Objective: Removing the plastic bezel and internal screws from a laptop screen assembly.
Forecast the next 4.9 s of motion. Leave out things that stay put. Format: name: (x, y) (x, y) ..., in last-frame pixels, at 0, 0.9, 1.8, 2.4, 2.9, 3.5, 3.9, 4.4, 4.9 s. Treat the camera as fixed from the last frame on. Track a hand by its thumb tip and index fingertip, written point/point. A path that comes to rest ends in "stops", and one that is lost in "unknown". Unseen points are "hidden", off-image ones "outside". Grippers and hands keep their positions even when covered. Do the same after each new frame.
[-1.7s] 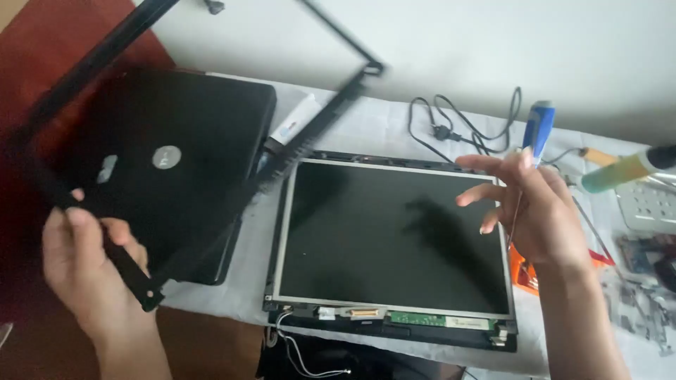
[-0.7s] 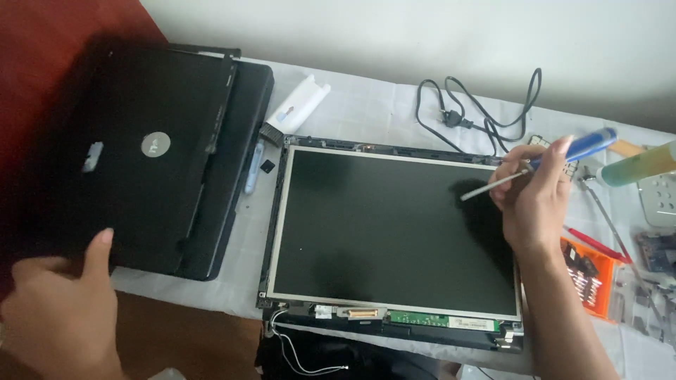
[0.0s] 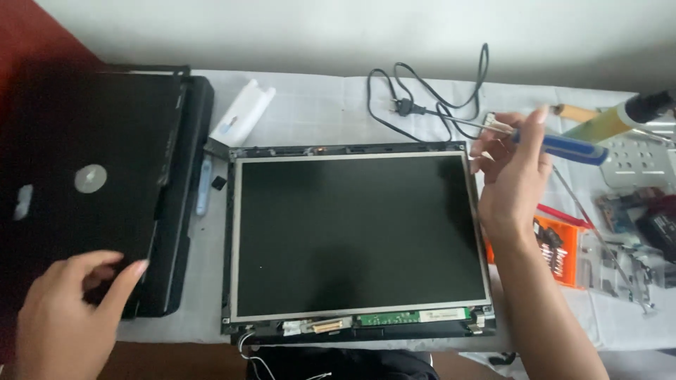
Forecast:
black plastic screen bezel: (84, 185) (160, 200) stops
blue and grey screwdriver: (528, 140) (542, 133) (605, 153) (585, 181) (567, 219) (550, 262) (543, 272) (558, 289) (567, 304)
laptop LCD screen assembly: (357, 236) (354, 232) (342, 224) (350, 226) stops
left hand: (139, 272)/(115, 261) (316, 184)/(298, 151) (316, 186)/(313, 158) (410, 293)/(416, 246) (410, 292)/(414, 242) (478, 302)/(477, 300) (480, 300)/(476, 299) (485, 302)/(482, 299) (487, 311)/(491, 301)
right hand: (545, 112)/(499, 124) (533, 106)/(502, 127) (593, 130)/(542, 156) (562, 164)/(527, 206) (536, 205)/(511, 256) (521, 252)/(503, 292) (517, 285)/(495, 278) (556, 270)/(556, 221) (569, 300)/(589, 271)

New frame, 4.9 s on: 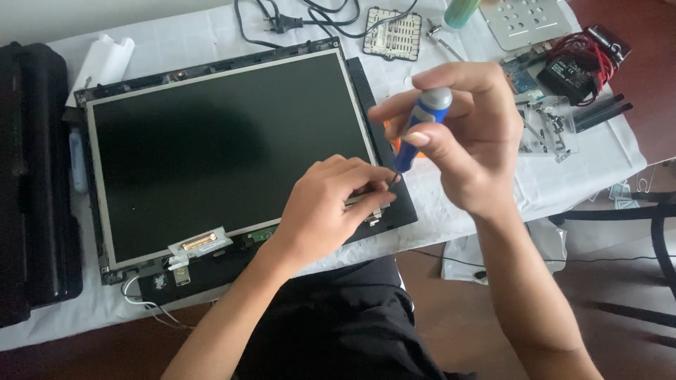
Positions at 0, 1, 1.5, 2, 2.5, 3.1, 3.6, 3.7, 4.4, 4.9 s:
blue and grey screwdriver: (415, 135) (408, 151) (413, 147) (418, 145) (421, 143) (418, 142) (427, 159) (426, 153) (430, 150) (407, 154)
left hand: (391, 198)/(391, 186) (414, 181)/(420, 167) (412, 177)/(418, 167) (416, 180)/(411, 178) (420, 176)/(427, 160) (417, 176)/(416, 163) (434, 197)/(443, 153) (426, 182)/(442, 122) (430, 181)/(434, 146) (414, 180)/(431, 146)
right hand: (412, 128)/(426, 92) (434, 140)/(401, 115) (442, 137)/(416, 106) (449, 136)/(423, 103) (454, 132)/(426, 101) (453, 130)/(425, 96) (431, 161)/(429, 104) (432, 161)/(425, 97) (447, 148)/(466, 102) (437, 150)/(409, 115)

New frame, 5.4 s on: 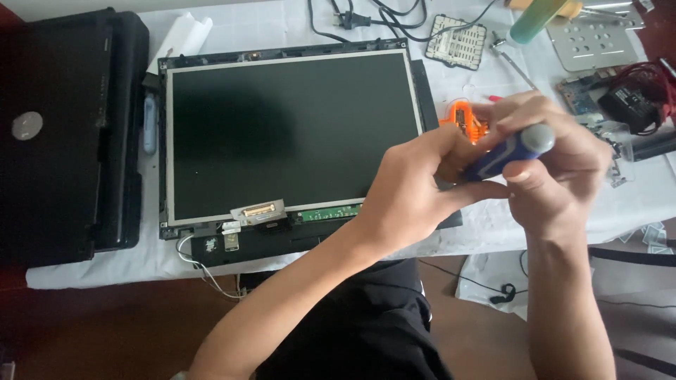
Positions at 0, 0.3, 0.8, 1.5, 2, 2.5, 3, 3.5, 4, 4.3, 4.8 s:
blue and grey screwdriver: (491, 164) (492, 153) (486, 150) (506, 152) (494, 156) (503, 150) (516, 158) (508, 151) (501, 148) (491, 150) (498, 161)
left hand: (504, 194)/(463, 174) (492, 184)/(506, 167) (485, 184)/(503, 119) (499, 187)/(504, 159) (476, 185)/(496, 175) (499, 184)/(488, 179) (498, 190)/(511, 173) (512, 194)/(483, 161) (482, 176)/(507, 143) (493, 181)/(504, 146) (499, 195)/(486, 162)
right hand: (511, 171)/(496, 134) (519, 156)/(476, 101) (510, 150)/(501, 114) (531, 149)/(535, 86) (501, 163)/(539, 120) (509, 142)/(571, 131) (574, 151)/(571, 123) (531, 153)/(531, 81) (537, 142)/(519, 107) (508, 157)/(529, 95) (519, 193)/(504, 126)

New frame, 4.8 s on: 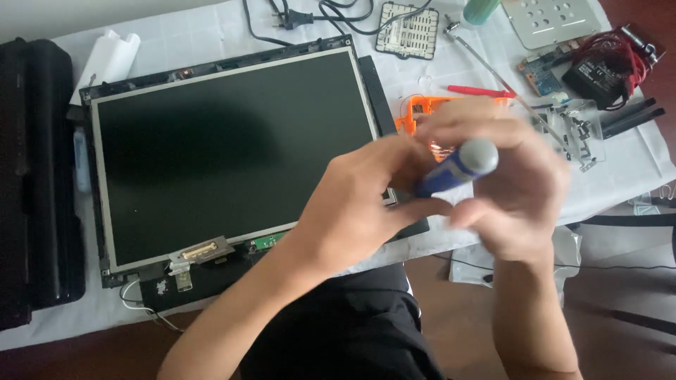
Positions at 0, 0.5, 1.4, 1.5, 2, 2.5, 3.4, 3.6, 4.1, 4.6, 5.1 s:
blue and grey screwdriver: (441, 177) (439, 169) (431, 159) (437, 157) (438, 164) (443, 171) (441, 176) (398, 152) (321, 153) stops
left hand: (451, 211)/(433, 176) (441, 193)/(435, 190) (449, 198)/(446, 141) (430, 187)/(437, 160) (449, 192)/(444, 141) (435, 200)/(450, 155) (433, 205)/(442, 179) (413, 190)/(406, 156) (322, 165)/(316, 145) (326, 172)/(320, 148) (328, 175)/(319, 148)
right hand: (459, 222)/(443, 139) (448, 184)/(457, 92) (438, 170)/(456, 89) (457, 168)/(451, 114) (432, 178)/(483, 109) (458, 181)/(466, 89) (452, 194)/(448, 94) (447, 158)/(443, 135) (409, 212)/(402, 209) stops

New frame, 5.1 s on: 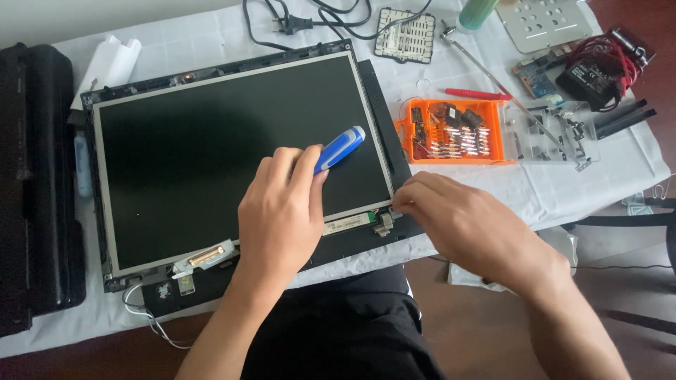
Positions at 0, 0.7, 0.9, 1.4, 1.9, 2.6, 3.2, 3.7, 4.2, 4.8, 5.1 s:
blue and grey screwdriver: (323, 160) (325, 162) (350, 189) (115, 216) (98, 232) (74, 225) (92, 222) (128, 218) (110, 190) (156, 201) (155, 197)
laptop LCD screen assembly: (240, 161) (240, 161) (240, 161) (240, 161) (234, 162) (224, 162) (231, 163) (228, 158) (209, 168) stops
left hand: (329, 178)/(320, 151) (324, 172)/(321, 150) (344, 200)/(348, 174) (129, 221)/(114, 206) (117, 233)/(93, 213) (79, 238)/(82, 218) (113, 231)/(88, 208) (148, 221)/(129, 199) (146, 204)/(137, 176) (179, 219)/(176, 185) (185, 213)/(175, 178)
right hand: (412, 214)/(401, 209) (431, 133)/(425, 133) (411, 161)/(394, 146) (386, 250)/(358, 164) (382, 243)/(359, 178) (393, 233)/(375, 193) (384, 193)/(392, 132) (375, 197)/(383, 133) (276, 205)/(256, 180) (219, 229)/(171, 201) (216, 225)/(168, 198)

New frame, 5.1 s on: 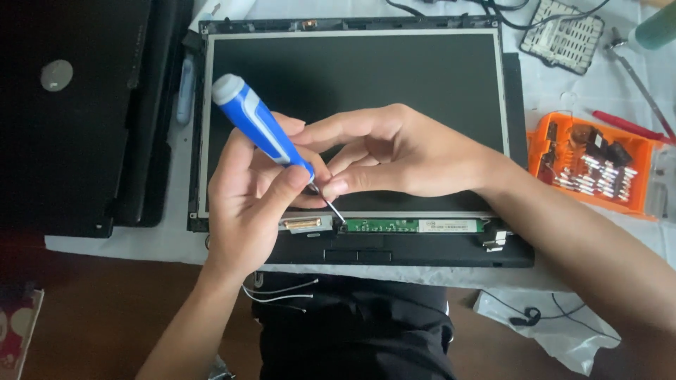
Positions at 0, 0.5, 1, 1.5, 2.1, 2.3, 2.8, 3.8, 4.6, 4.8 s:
blue and grey screwdriver: (278, 145) (328, 179) (339, 197) (332, 191) (339, 203) (340, 170) (336, 178) (327, 171) (335, 184) (322, 177)
left hand: (304, 172)/(298, 130) (360, 215)/(331, 174) (342, 231)/(368, 200) (348, 228)/(346, 201) (352, 240)/(366, 230) (384, 222)/(348, 148) (342, 222)/(358, 161) (361, 220)/(345, 153) (361, 233)/(360, 160) (370, 211)/(320, 171)
right hand: (332, 194)/(288, 149) (365, 235)/(322, 151) (354, 226)/(309, 188) (349, 200)/(291, 137) (338, 234)/(276, 151) (341, 218)/(288, 160) (341, 204)/(297, 118) (339, 195)/(289, 122) (324, 212)/(278, 153) (334, 232)/(297, 136)

